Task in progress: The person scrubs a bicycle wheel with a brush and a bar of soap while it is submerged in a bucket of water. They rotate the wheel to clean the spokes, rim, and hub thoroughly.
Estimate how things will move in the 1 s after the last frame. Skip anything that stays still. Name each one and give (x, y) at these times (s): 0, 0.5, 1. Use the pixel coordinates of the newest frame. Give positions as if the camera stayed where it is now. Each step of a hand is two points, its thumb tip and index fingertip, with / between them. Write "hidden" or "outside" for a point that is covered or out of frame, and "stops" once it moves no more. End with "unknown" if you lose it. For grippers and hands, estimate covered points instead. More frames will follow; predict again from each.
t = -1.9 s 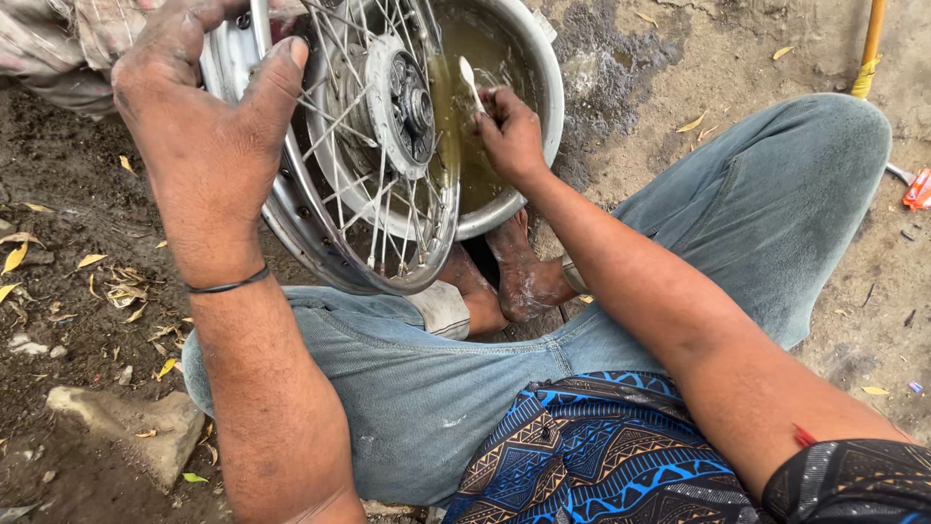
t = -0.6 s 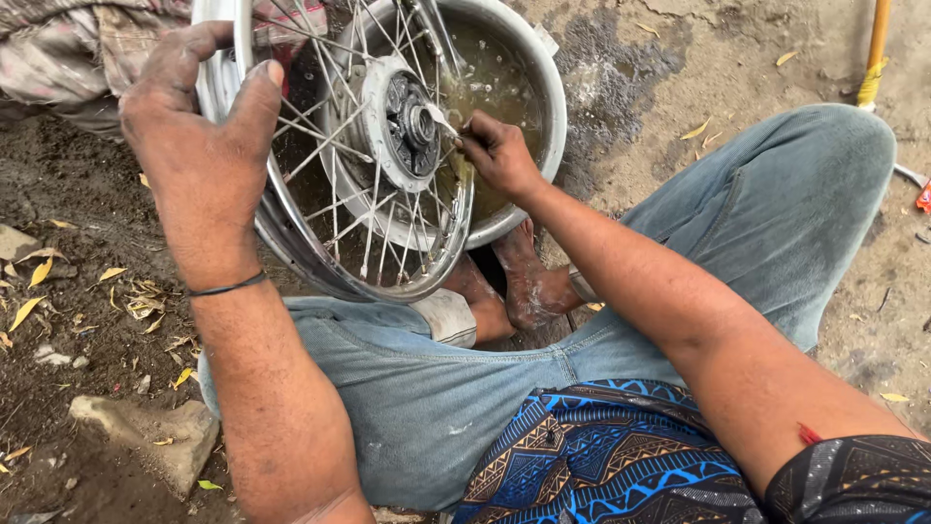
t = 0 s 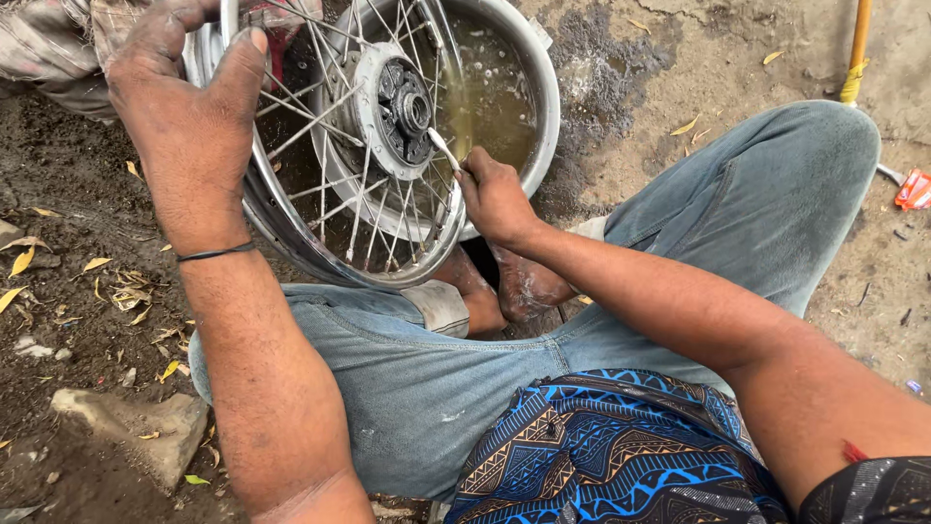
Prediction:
green and white toothbrush: (455, 164) (436, 160) (441, 127)
left hand: (256, 47)/(232, 20) (262, 47)/(243, 12) (275, 44)/(239, 15)
right hand: (464, 180)/(473, 180) (430, 152)/(443, 149) (444, 150)/(459, 149)

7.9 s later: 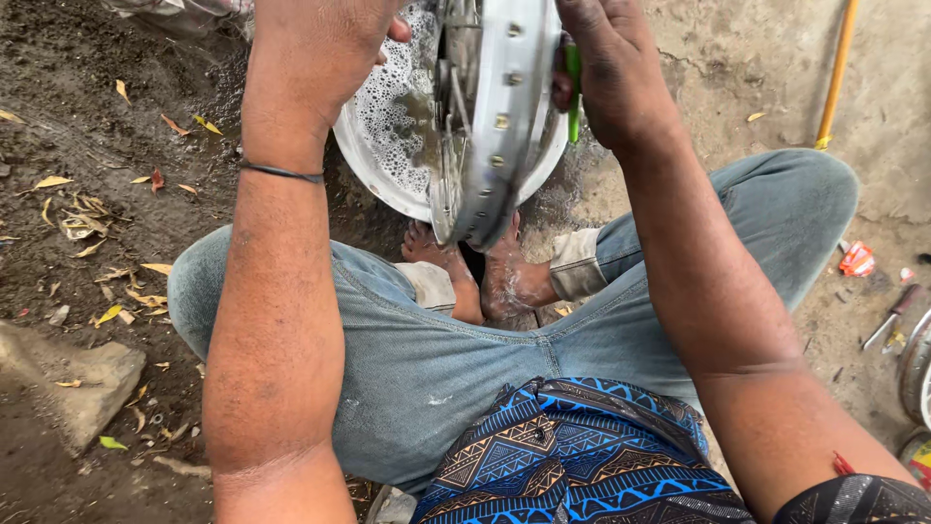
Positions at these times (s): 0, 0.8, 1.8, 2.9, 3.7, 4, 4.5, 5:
spoked metal wheel: (487, 95) (414, 43) (397, 63) (422, 78) stops
green and white toothbrush: (572, 76) (634, 47) hidden (518, 119) (408, 119) (414, 121) (417, 108) (426, 60)
white bar of soap: hidden (572, 45) hidden (387, 57) (359, 62) (368, 62) (374, 61) (379, 61)
left hand: (393, 4)/(383, 7) outside outside/(374, 18) (379, 13)/(419, 22) (354, 25)/(391, 27) (347, 25)/(390, 21) (352, 18)/(397, 22) (355, 20)/(403, 18)
right hand: outside/(545, 14) (595, 48)/(602, 19) outside (537, 134)/(537, 129) (422, 100)/(425, 123) (423, 108)/(428, 133) (429, 97)/(436, 132) (435, 94)/(445, 126)

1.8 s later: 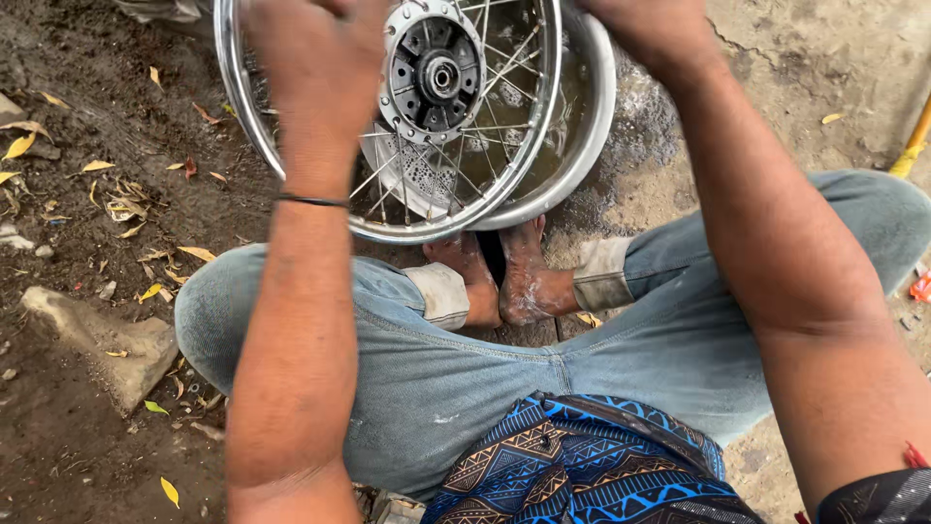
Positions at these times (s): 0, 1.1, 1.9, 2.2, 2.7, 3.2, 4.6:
spoked metal wheel: (415, 76) (442, 111) stops
green and white toothbrush: hidden (544, 124) (428, 125) (435, 127) (437, 115) (448, 66) (466, 69)
white bar of soap: hidden (416, 50) (388, 55) (397, 55) (402, 54) (408, 54) (448, 53)
left hand: (428, 2)/(395, 24) (398, 22)/(441, 27) (376, 30)/(414, 31) (369, 30)/(413, 25) (373, 24)/(419, 28) (376, 27)/(425, 23) (398, 34)/(440, 29)
right hand: outside (563, 140)/(564, 133) (443, 106)/(447, 128) (443, 115)/(449, 138) (449, 105)/(457, 137) (455, 103)/(466, 133) (460, 105)/(469, 130)

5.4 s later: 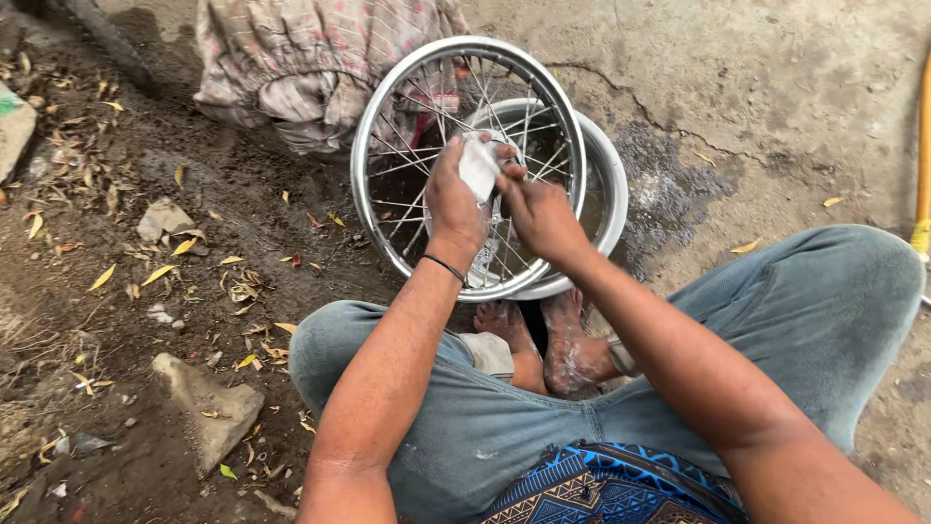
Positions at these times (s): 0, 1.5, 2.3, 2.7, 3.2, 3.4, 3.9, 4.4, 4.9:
green and white toothbrush: (502, 173) (650, 135) (540, 150) (514, 166) (495, 204) (511, 178) (512, 183) (604, 181) (719, 136)
white bar of soap: (477, 167) (616, 140) (483, 151) (475, 150) (459, 157) (461, 157) (476, 158) (536, 183) hidden
left hand: (447, 133)/(484, 132) (418, 101)/(474, 109) (464, 130)/(496, 111) (437, 118)/(485, 120) (399, 114)/(472, 126) (393, 116)/(471, 126) (455, 135)/(490, 148) (552, 182)/(548, 174) (660, 203)/(657, 179)
right hand: (495, 189)/(502, 214) (624, 148)/(623, 154) (547, 156)/(537, 175) (513, 174)/(529, 184) (501, 200)/(518, 209) (505, 200)/(520, 209) (519, 191)/(538, 202) (620, 170)/(605, 192) (730, 141)/(708, 144)

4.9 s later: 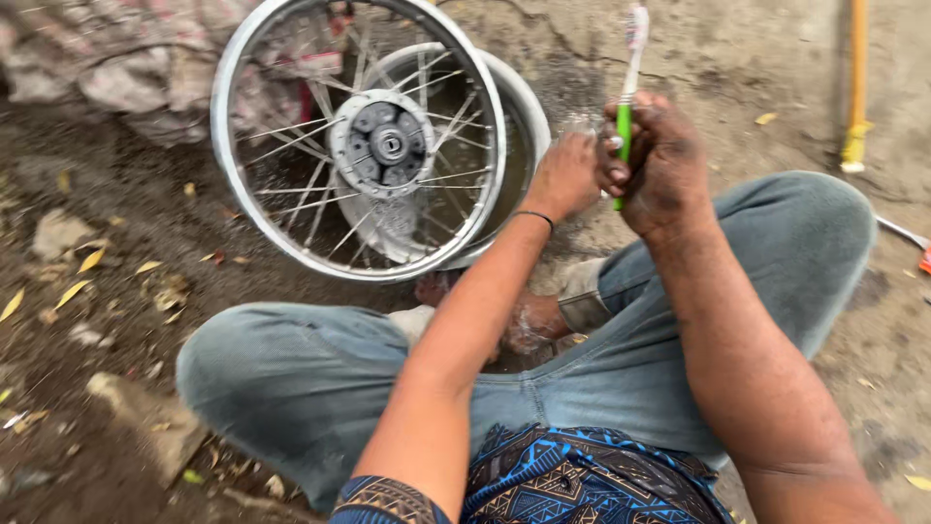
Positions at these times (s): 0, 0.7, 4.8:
spoked metal wheel: (371, 140) (399, 143) (427, 136)
green and white toothbrush: (628, 102) (528, 145) (377, 145)
left hand: (599, 165)/(593, 139) (293, 190)/(272, 183) (372, 109)/(327, 115)
right hand: (640, 106)/(617, 112) (535, 152)/(524, 146) (386, 130)/(388, 128)

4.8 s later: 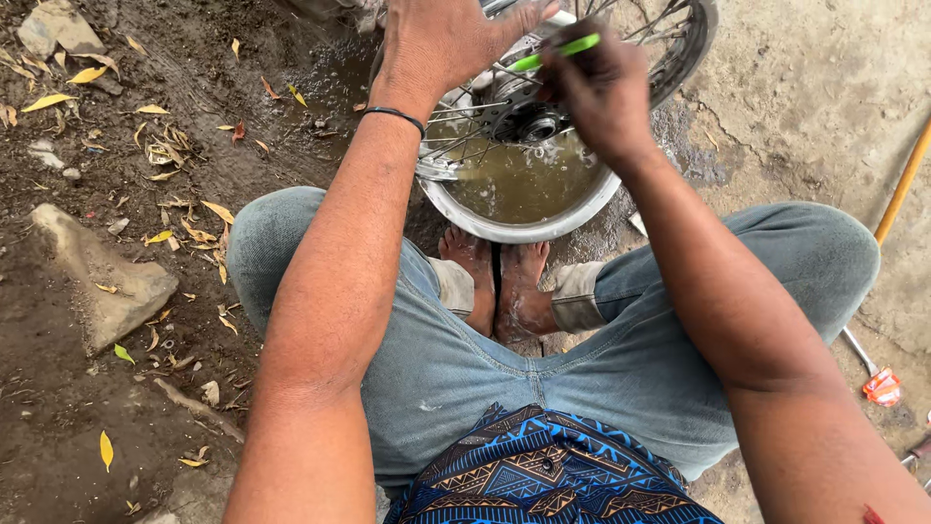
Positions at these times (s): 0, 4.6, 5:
spoked metal wheel: (541, 84) (545, 81) (508, 85)
green and white toothbrush: (531, 61) (576, 52) (643, 39)
left hand: (551, 23)/(481, 7) (523, 51)/outside (417, 65)/(416, 28)
right hand: (552, 51)/(553, 50) (568, 60)/(575, 53) (638, 34)/(641, 29)

